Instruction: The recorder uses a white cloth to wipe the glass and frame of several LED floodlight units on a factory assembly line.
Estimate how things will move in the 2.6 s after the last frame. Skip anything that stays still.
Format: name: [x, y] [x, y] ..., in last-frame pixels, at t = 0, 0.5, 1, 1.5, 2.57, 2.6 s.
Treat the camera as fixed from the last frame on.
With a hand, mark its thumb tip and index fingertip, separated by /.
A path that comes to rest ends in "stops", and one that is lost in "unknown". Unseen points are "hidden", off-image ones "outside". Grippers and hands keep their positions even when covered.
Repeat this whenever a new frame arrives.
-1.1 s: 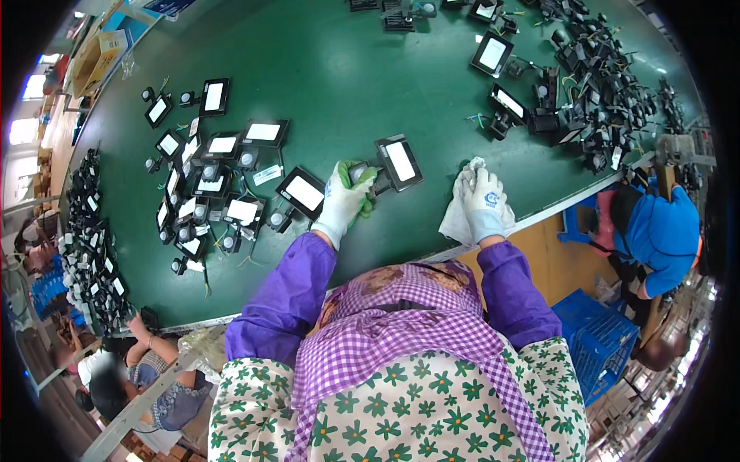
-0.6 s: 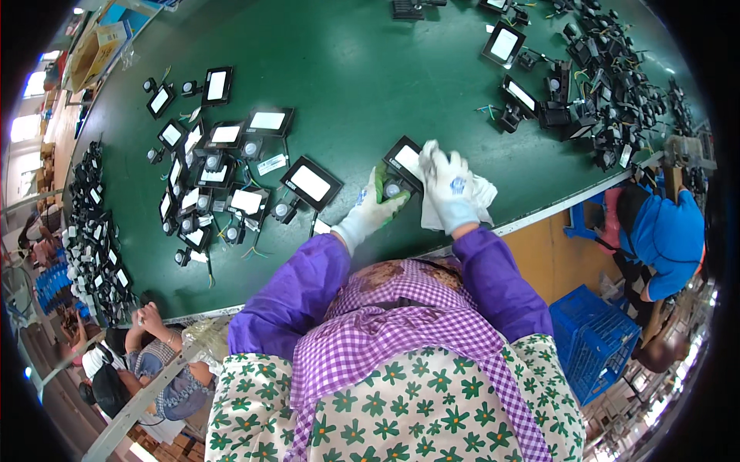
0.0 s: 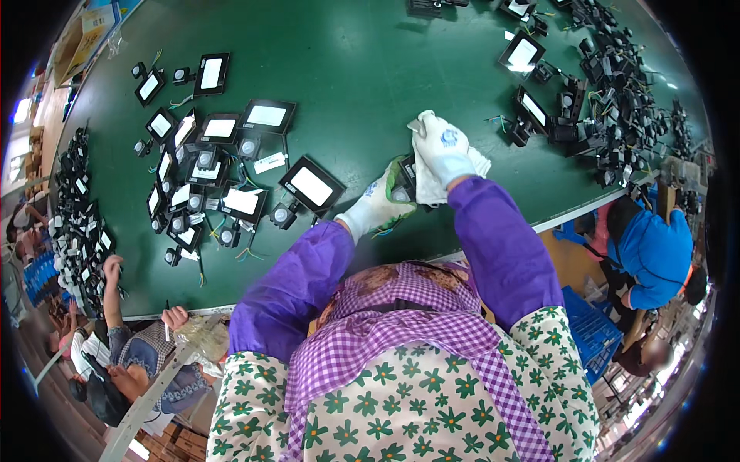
white wiping cloth: [439, 165] [436, 196] [438, 190] [441, 161] [439, 226] [448, 217]
right hand: [418, 134]/[424, 129] [413, 172]/[415, 166] [406, 171]/[409, 160] [420, 133]/[424, 128] [450, 189]/[457, 185] [459, 182]/[464, 180]

